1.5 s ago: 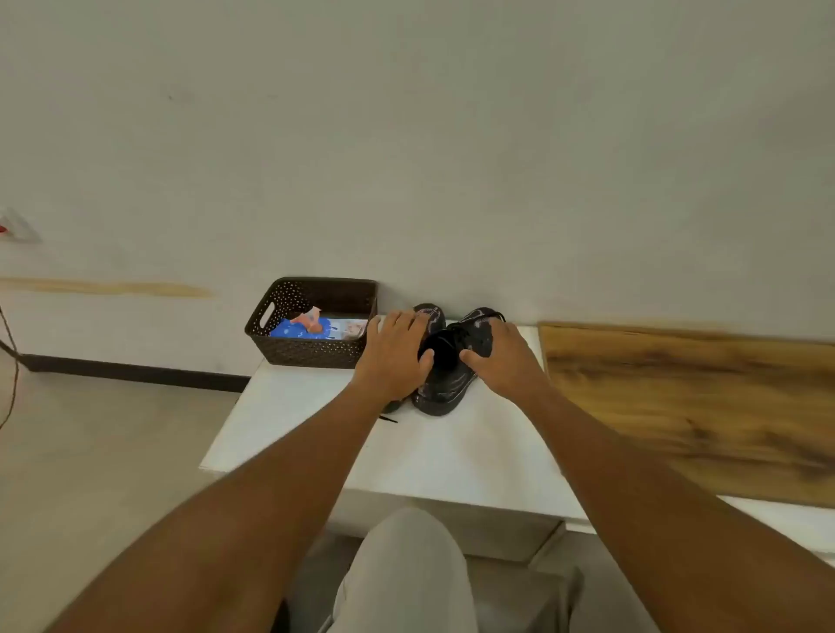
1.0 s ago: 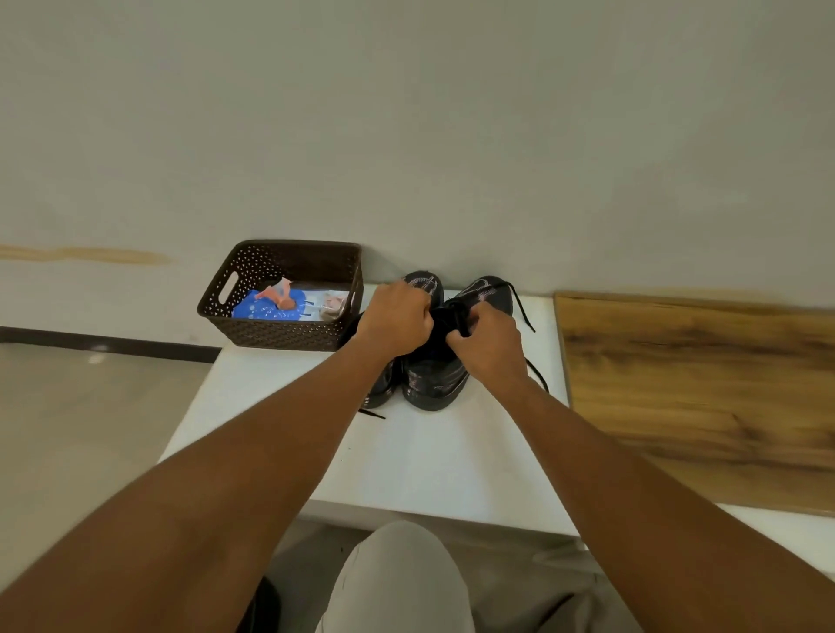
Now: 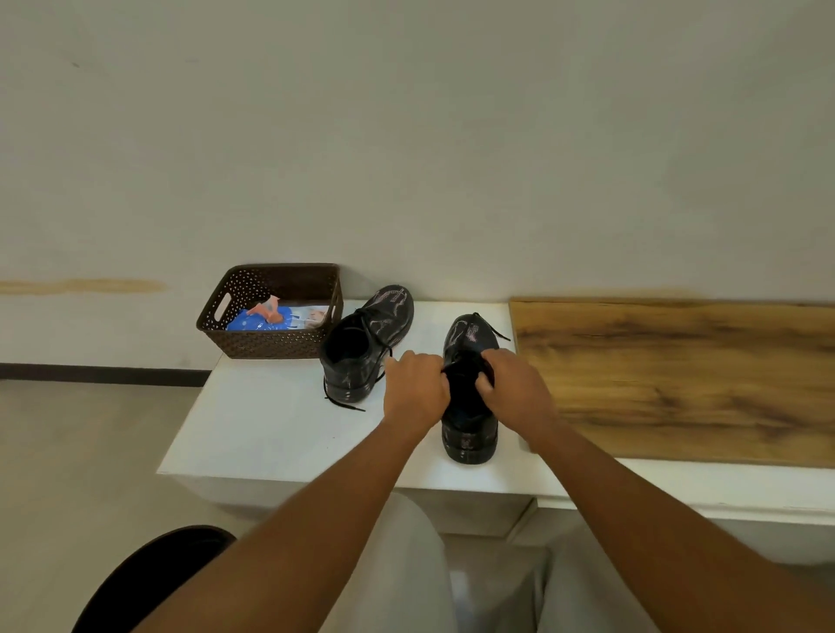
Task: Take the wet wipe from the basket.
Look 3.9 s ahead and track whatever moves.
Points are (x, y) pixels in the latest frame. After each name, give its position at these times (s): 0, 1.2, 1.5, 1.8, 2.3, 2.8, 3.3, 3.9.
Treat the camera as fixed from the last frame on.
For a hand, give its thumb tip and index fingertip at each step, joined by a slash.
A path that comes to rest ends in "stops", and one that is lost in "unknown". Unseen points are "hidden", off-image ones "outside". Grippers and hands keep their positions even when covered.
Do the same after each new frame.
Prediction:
pink and white wet wipe: (266, 311) (266, 311) (266, 311) (265, 310) (269, 314) (268, 298) (252, 274) (269, 253)
left hand: (441, 370)/(437, 385) (297, 336)/(275, 293) (248, 333)/(225, 303) (232, 319)/(223, 334) (245, 318)/(233, 333) (253, 323)/(249, 323) (262, 317)/(256, 323) (247, 284)/(256, 274)
right hand: (481, 375)/(484, 377) (328, 327)/(342, 288) (283, 312)/(294, 279) (267, 291)/(280, 289) (265, 315)/(272, 311) (269, 280)/(272, 279) (249, 234)/(252, 237) (278, 204)/(274, 210)

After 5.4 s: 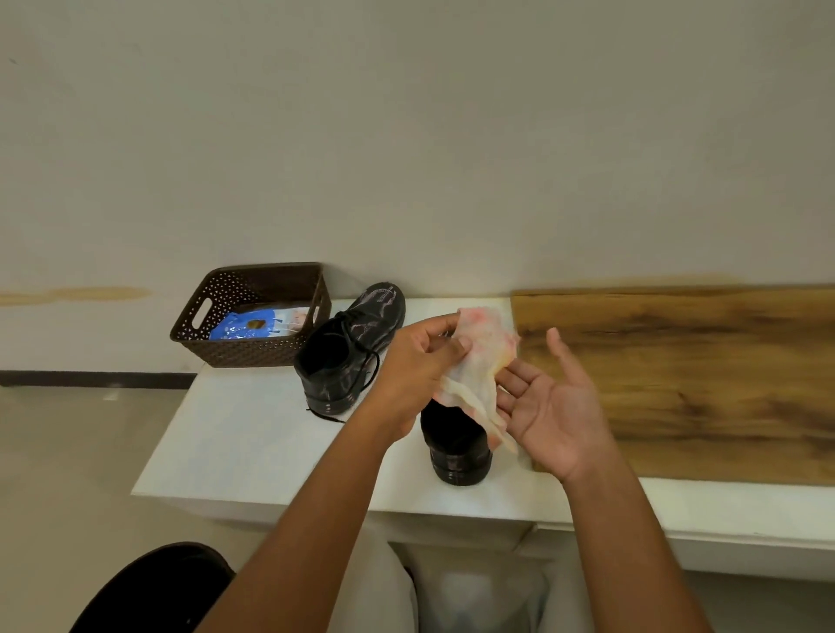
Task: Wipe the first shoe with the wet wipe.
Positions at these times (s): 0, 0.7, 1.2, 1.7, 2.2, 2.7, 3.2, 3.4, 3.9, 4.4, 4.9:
black lace-up shoe: (454, 426) (454, 426) (454, 426) (474, 387) (473, 381) (476, 387) (482, 456) (477, 493) (489, 569) outside outside
pink and white wet wipe: (479, 365) (510, 374) (522, 365) (526, 363) (529, 359) (549, 375) (527, 480) (497, 515) (580, 632) hidden hidden
left hand: (468, 340)/(475, 317) (417, 375)/(443, 383) (447, 376)/(459, 387) (468, 355)/(475, 355) (478, 360)/(475, 354) (476, 379)/(480, 361) (518, 530)/(530, 456) (524, 596)/(533, 495) outside/(500, 548) outside unknown
right hand: (542, 330)/(487, 353) (522, 349)/(527, 352) (539, 342)/(542, 345) (541, 341)/(544, 343) (547, 337)/(548, 337) (572, 342)/(567, 342) (520, 403)/(508, 401) (480, 428)/(472, 432) (568, 401)/(534, 422) outside unknown

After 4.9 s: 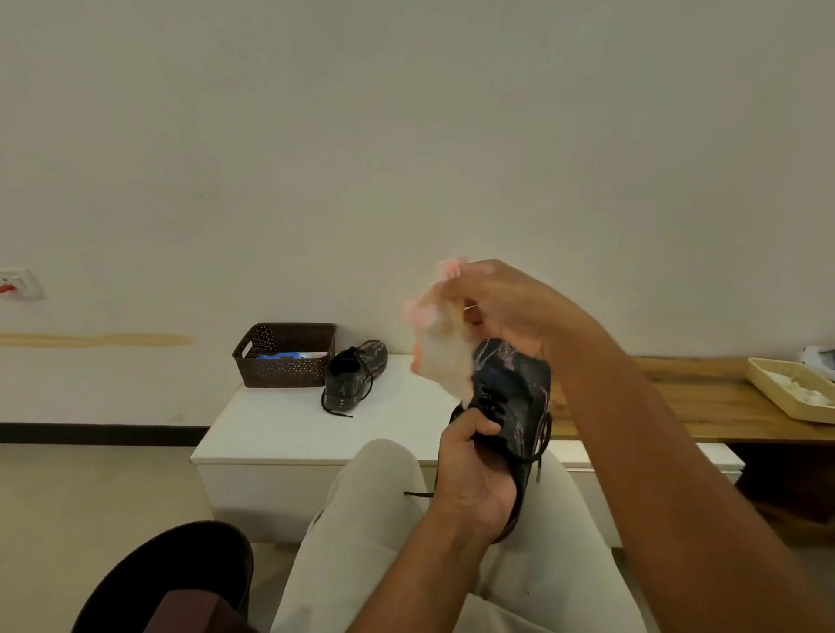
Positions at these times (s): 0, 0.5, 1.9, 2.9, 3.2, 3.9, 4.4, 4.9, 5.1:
black lace-up shoe: (509, 415) (500, 408) (464, 437) (476, 445) (493, 442) (475, 441) (466, 440) (474, 441) (485, 440)
pink and white wet wipe: (441, 333) (565, 353) (459, 392) (464, 386) (490, 375) (492, 384) (492, 382) (501, 376) (498, 351)
left hand: (505, 431)/(513, 389) (521, 438)/(525, 392) (420, 409)/(483, 390) (419, 410)/(483, 392) (434, 411)/(498, 397) (405, 403)/(488, 402) (392, 401)/(475, 402) (402, 399)/(478, 400) (418, 407)/(497, 406)
right hand: (439, 290)/(432, 305) (588, 317)/(565, 312) (470, 451)/(456, 381) (493, 463)/(489, 379) (502, 436)/(512, 349) (513, 479)/(518, 391) (510, 474)/(527, 386) (518, 460)/(537, 373) (507, 421)/(532, 336)

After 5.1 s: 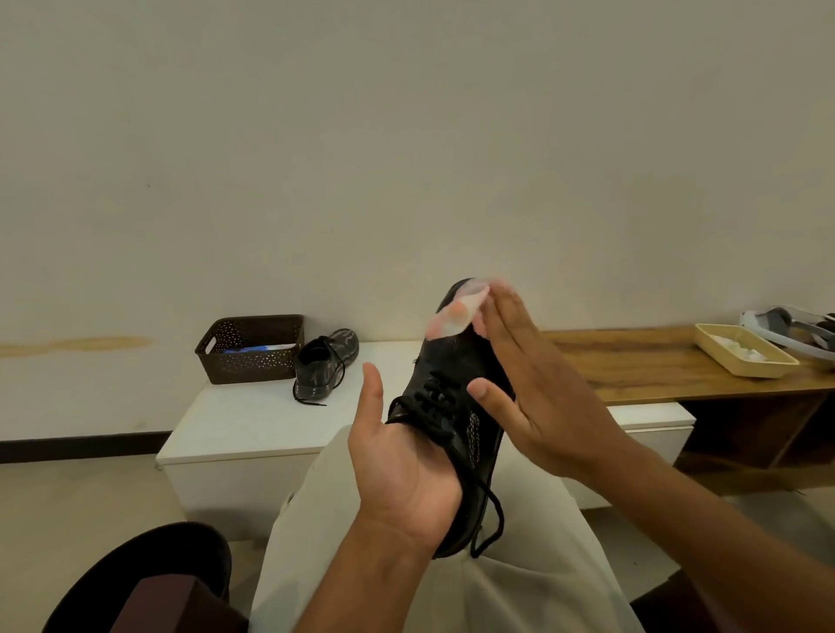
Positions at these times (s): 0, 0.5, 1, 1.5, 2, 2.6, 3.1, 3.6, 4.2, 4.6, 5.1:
black lace-up shoe: (454, 398) (458, 399) (418, 416) (419, 430) (417, 431) (430, 438) (428, 434) (442, 440) (438, 439) (434, 434) (432, 431)
pink and white wet wipe: (462, 311) (455, 317) (439, 331) (426, 358) (423, 355) (441, 350) (458, 338) (461, 353) (444, 359) (462, 354) (447, 360)
left hand: (387, 369)/(464, 366) (448, 401)/(474, 361) (494, 432)/(495, 450) (495, 456)/(483, 471) (490, 462)/(482, 468) (508, 475)/(519, 465) (514, 480)/(517, 475) (529, 492)/(516, 476) (525, 492)/(516, 468) (520, 488)/(503, 485) (525, 477)/(527, 440)
right hand: (473, 376)/(493, 295) (484, 368)/(486, 295) (458, 385)/(442, 321) (451, 402)/(428, 347) (453, 397)/(437, 334) (473, 411)/(450, 343) (494, 397)/(467, 339) (502, 398)/(469, 344) (485, 397)/(453, 348) (500, 391)/(471, 339) (494, 406)/(455, 358)

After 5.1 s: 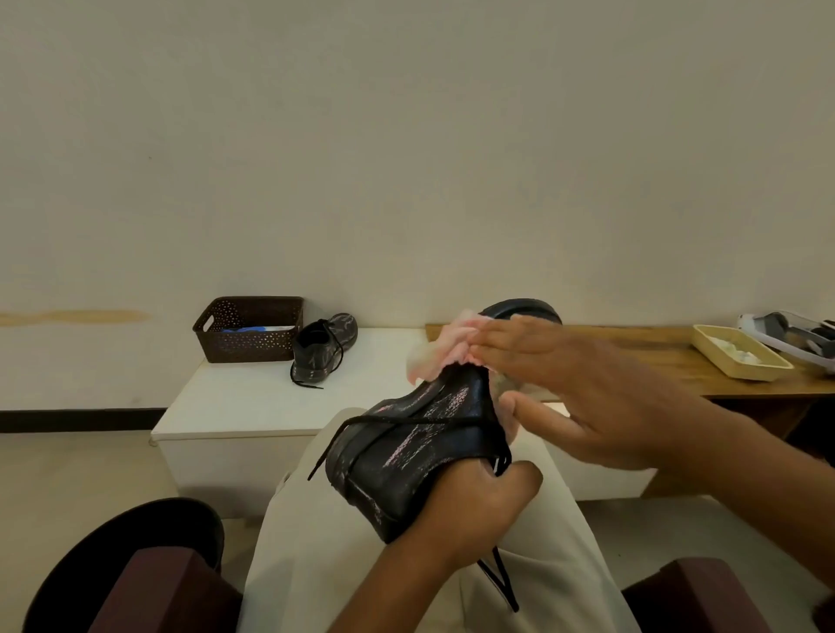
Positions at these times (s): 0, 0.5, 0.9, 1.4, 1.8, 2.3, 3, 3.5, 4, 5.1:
black lace-up shoe: (436, 415) (426, 413) (423, 411) (450, 400) (454, 400) (446, 401) (446, 401) (449, 404) (427, 395) (446, 390)
pink and white wet wipe: (454, 345) (444, 349) (450, 370) (458, 359) (472, 359) (450, 366) (476, 401) (498, 300) (484, 293) (481, 260)
left hand: (528, 463)/(531, 427) (523, 462)/(534, 399) (512, 444)/(514, 423) (491, 453)/(515, 410) (405, 359)/(473, 356) (368, 361)/(465, 366) (372, 365)/(447, 359) (372, 364)/(450, 357) (352, 355)/(416, 341) (395, 371)/(443, 360)
right hand: (500, 392)/(462, 343) (498, 407)/(458, 349) (504, 451)/(462, 377) (561, 38)/(523, 5) (498, 432)/(487, 360) (475, 483)/(452, 413) (496, 439)/(495, 420) (513, 334)/(512, 316) (493, 315)/(493, 307) (477, 228)/(459, 226)

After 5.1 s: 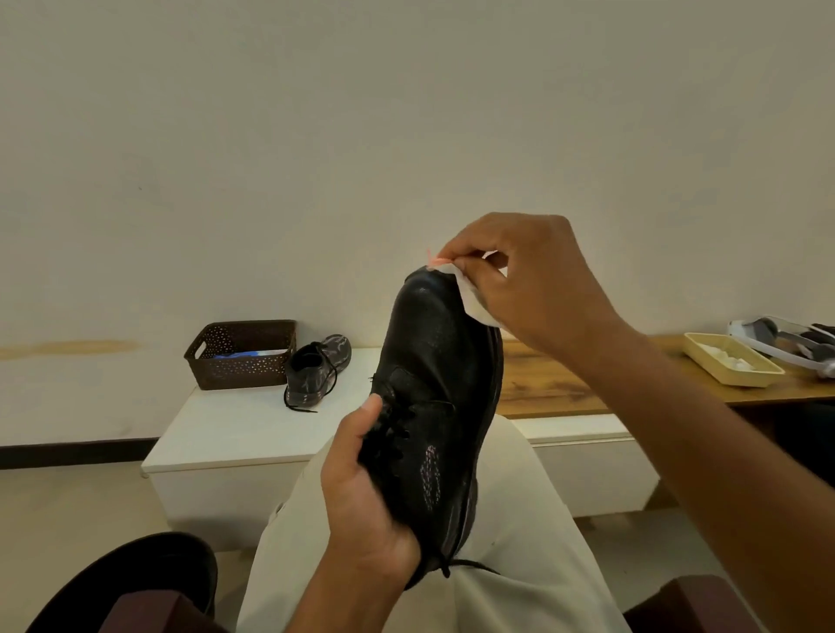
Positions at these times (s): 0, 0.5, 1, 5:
black lace-up shoe: (434, 418) (374, 447) (363, 460) hidden
pink and white wet wipe: (465, 286) (427, 322) (400, 346) (400, 418)
left hand: (383, 401)/(431, 387) (497, 455)/(434, 403) (496, 320)/(458, 319) unknown
right hand: (459, 255)/(442, 253) (422, 290)/(404, 302) (406, 311)/(394, 308) (403, 478)/(372, 467)

